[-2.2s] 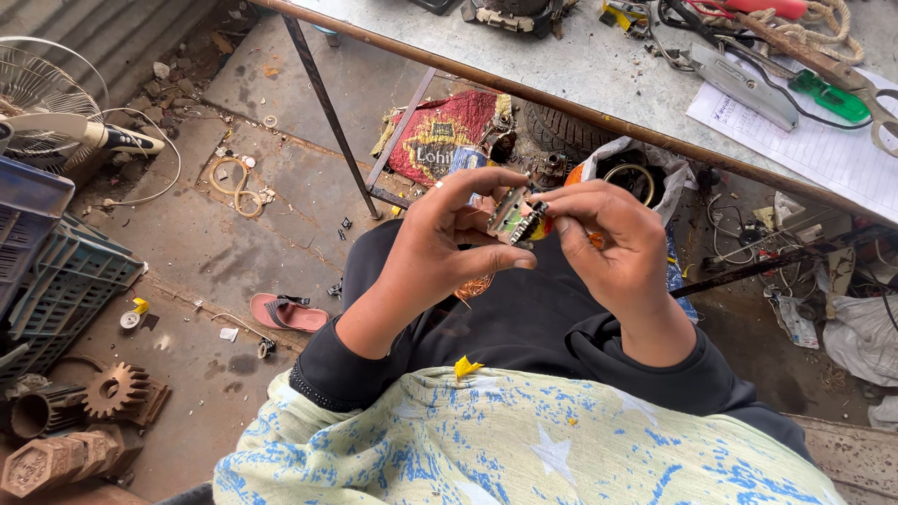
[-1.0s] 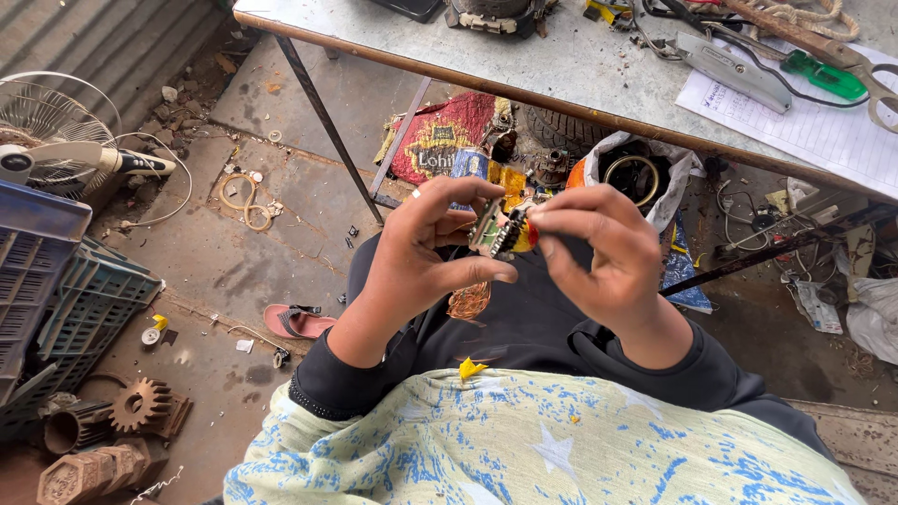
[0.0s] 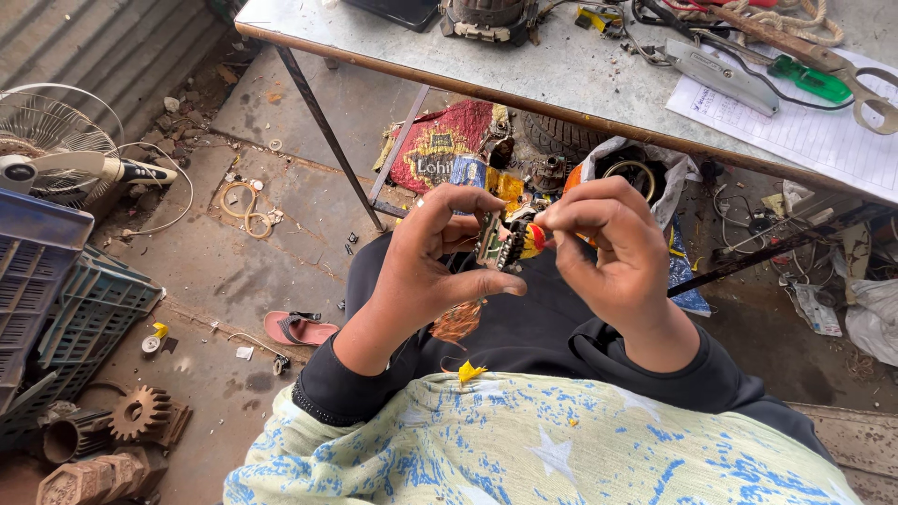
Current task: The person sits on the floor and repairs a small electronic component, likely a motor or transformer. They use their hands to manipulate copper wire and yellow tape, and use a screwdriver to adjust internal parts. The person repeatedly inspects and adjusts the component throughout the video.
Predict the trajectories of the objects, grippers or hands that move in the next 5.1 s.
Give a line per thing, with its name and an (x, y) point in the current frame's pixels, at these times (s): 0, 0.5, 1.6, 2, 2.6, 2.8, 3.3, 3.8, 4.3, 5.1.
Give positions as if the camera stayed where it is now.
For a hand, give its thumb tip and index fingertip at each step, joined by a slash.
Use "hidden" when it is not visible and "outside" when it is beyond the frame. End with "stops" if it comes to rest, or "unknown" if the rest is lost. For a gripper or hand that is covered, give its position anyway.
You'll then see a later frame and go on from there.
small transformer with yellow tape: (511, 238) (507, 245) (508, 255) (501, 244) (506, 247) (507, 244) (500, 234) (500, 239) (493, 225) (504, 226)
tangled bundle of copper wire: (456, 321) (450, 323) (480, 315) (463, 308) (464, 314) (466, 301) (461, 298) (460, 318) (453, 317) (475, 303)
left hand: (516, 291)/(494, 204) (523, 293)/(510, 209) (522, 301)/(516, 216) (518, 288)/(505, 203) (515, 288)/(510, 203) (516, 288)/(508, 204) (514, 274)/(491, 196) (516, 273)/(493, 198) (505, 259)/(490, 187) (515, 264)/(502, 189)
right hand: (557, 230)/(556, 221) (536, 251)/(524, 222) (531, 242)/(525, 230) (539, 249)/(520, 220) (530, 245)/(520, 226) (539, 230)/(519, 223) (525, 240)/(526, 227) (517, 242)/(532, 229) (522, 238)/(521, 225) (533, 229)/(533, 221)

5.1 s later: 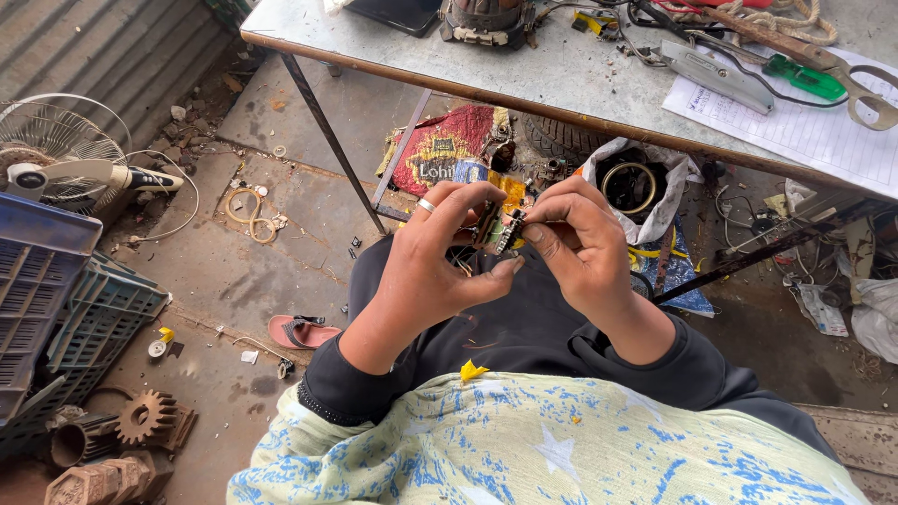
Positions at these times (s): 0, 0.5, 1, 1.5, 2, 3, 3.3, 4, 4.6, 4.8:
small transformer with yellow tape: (501, 227) (502, 231) (498, 224) (495, 221) (508, 238) (510, 248) (516, 254) (505, 242) (497, 232) (495, 228)
tangled bundle of copper wire: (473, 303) (485, 295) (491, 293) (480, 291) (486, 304) (494, 303) (491, 313) (486, 308) (463, 318) (452, 301)
left hand: (512, 264)/(498, 190) (509, 270)/(485, 182) (510, 253)/(491, 199) (497, 250)/(486, 199) (517, 273)/(505, 223) (516, 291)/(501, 233) (527, 291)/(512, 237) (519, 271)/(503, 225) (484, 235)/(497, 211) (491, 269)/(487, 191)
right hand: (530, 229)/(530, 222) (528, 223)/(535, 217) (524, 222)/(526, 220) (514, 250)/(525, 213) (538, 247)/(541, 237) (523, 268)/(530, 248) (541, 253)/(546, 250) (533, 237)/(536, 231) (513, 263)/(523, 225) (513, 256)/(524, 220)

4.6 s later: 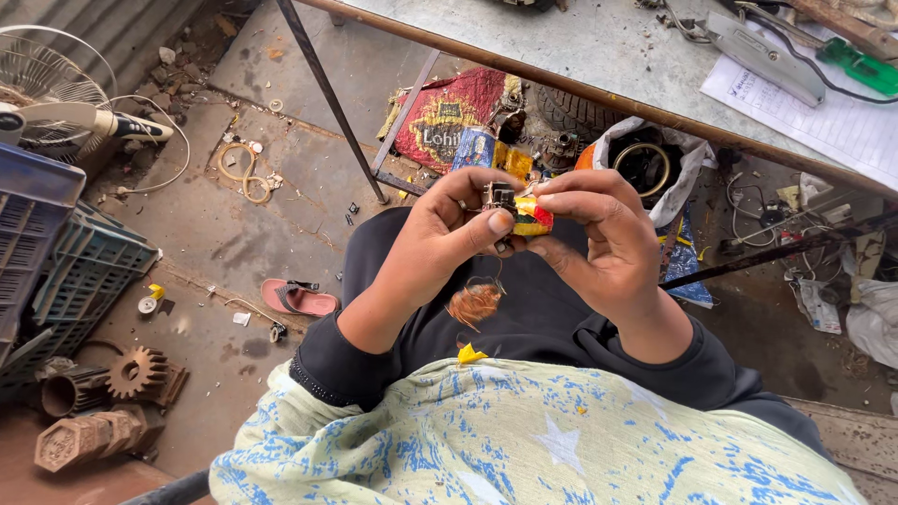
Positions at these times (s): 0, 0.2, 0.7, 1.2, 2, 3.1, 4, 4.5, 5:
small transformer with yellow tape: (516, 210) (515, 206) (512, 216) (517, 225) (509, 208) (508, 201) (520, 241) (527, 241) (506, 192)
tangled bundle of copper wire: (474, 302) (464, 285) (463, 257) (466, 314) (460, 282) (458, 294) (463, 260) (474, 315) (468, 290)
left hand: (503, 214)/(516, 187) (510, 252)/(509, 165) (533, 272)/(510, 178) (514, 247)/(510, 185) (513, 244)/(521, 166) (513, 234)/(513, 157) (523, 252)/(504, 206) (523, 255)/(512, 201) (508, 216)/(502, 137)
right hand: (532, 246)/(547, 205) (532, 238)/(548, 199) (545, 217)/(550, 206) (540, 218)/(543, 204) (583, 183)/(586, 175) (533, 244)/(549, 224) (545, 241)/(566, 234) (549, 243)/(572, 236) (566, 220)/(566, 220)

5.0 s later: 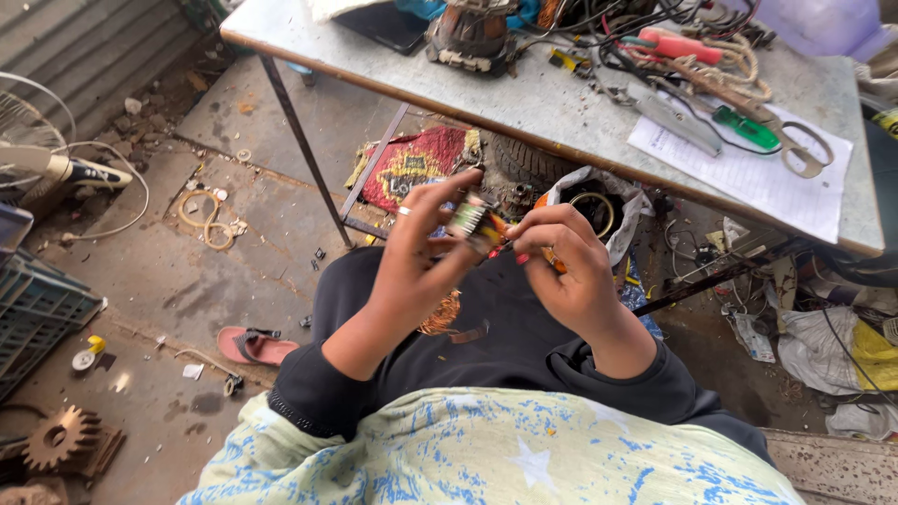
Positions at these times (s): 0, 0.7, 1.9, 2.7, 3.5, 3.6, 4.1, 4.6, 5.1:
small transformer with yellow tape: (476, 224) (504, 130) (528, 95) (532, 91) (526, 83) stops
grey utility knife: (678, 121) (660, 106) (548, 93) (593, 99) (560, 95) (554, 94) (549, 97) stops
left hand: (477, 247)/(473, 178) (498, 130)/(513, 105) (535, 88)/(543, 75) (540, 84)/(545, 78) (533, 79)/(536, 65) (533, 78)/(537, 67) (535, 78)/(538, 62) (538, 79)/(536, 64) (553, 80)/(532, 65)
right hand: (527, 252)/(528, 251) (652, 139)/(659, 98) (567, 137)/(559, 90) (588, 135)/(617, 93) (580, 125)/(581, 89) (579, 126)/(575, 94) (586, 131)/(557, 94) (579, 132)/(556, 95) (570, 135)/(554, 95)

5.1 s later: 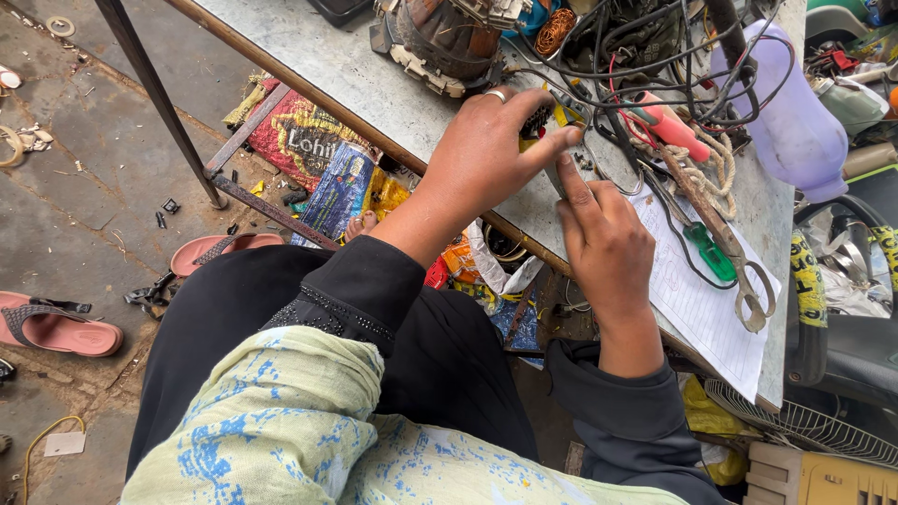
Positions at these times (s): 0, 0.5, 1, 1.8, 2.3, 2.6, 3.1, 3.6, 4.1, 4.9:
small transformer with yellow tape: (535, 126) (528, 125) (521, 118) (519, 114) (519, 114) (520, 116) (520, 113) (502, 97) (479, 308) (427, 453)
grey utility knife: (564, 182) (554, 183) (555, 181) (549, 185) (548, 184) (546, 186) (545, 184) (580, 188) (649, 272) (649, 272)
tangled bundle of copper wire: hidden hidden hidden hidden hidden hidden hidden hidden (388, 412) outside
left hand: (567, 137)/(543, 100) (537, 132)/(540, 101) (533, 121)/(531, 97) (531, 119)/(529, 98) (529, 123)/(527, 95) (530, 123)/(531, 93) (529, 120)/(528, 91) (518, 91)/(513, 65) (484, 344)/(512, 272) outside/(473, 414)
right hand: (560, 207)/(561, 158) (551, 210)/(549, 158) (555, 209)/(553, 163) (553, 213)/(538, 167) (546, 205)/(551, 160) (544, 205)/(548, 160) (546, 207)/(544, 159) (567, 207)/(561, 162) (545, 348)/(554, 345) (459, 470)/(478, 488)

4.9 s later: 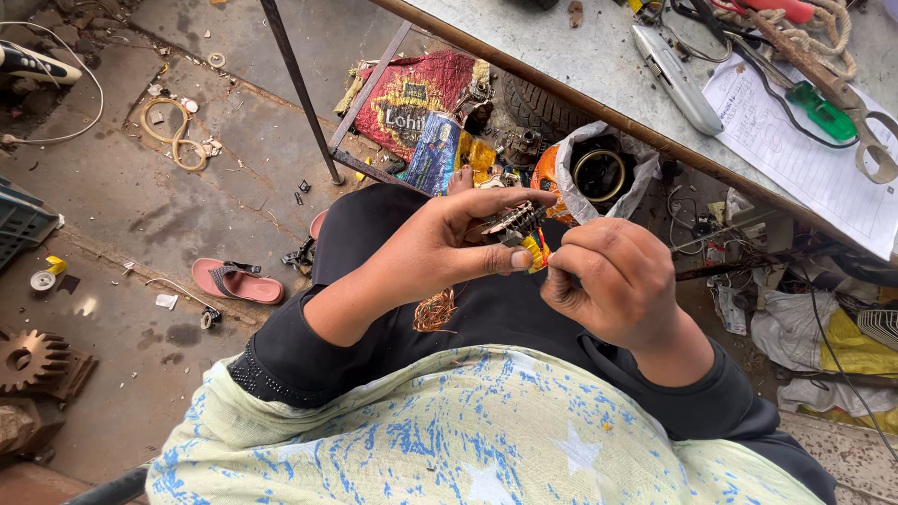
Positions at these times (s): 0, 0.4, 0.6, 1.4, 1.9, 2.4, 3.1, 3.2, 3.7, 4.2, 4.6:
small transformer with yellow tape: (518, 231) (522, 237) (521, 237) (510, 242) (507, 238) (518, 229) (506, 211) (510, 215) (507, 224) (522, 252) (524, 234)
tangled bundle of copper wire: (434, 310) (443, 309) (448, 308) (463, 312) hidden hidden (459, 290) (475, 297) (477, 301) (475, 320) (474, 335)
left hand: (523, 260)/(551, 198) (528, 267)/(557, 201) (526, 267)/(555, 202) (521, 280)/(540, 210) (524, 275)/(534, 203) (531, 260)/(523, 201) (500, 245)/(502, 193) (506, 248)/(503, 188) (520, 251)/(516, 181) (515, 277)/(511, 213) (496, 222)/(521, 199)
right hand: (546, 257)/(561, 256) (554, 252)/(567, 246) (559, 248)/(563, 240) (562, 229)/(559, 214) (540, 243)/(545, 237) (552, 236)/(557, 231) (538, 256)/(551, 216) (529, 260)/(548, 222) (546, 233)/(543, 222) (563, 213)/(560, 200) (539, 257)/(550, 219)

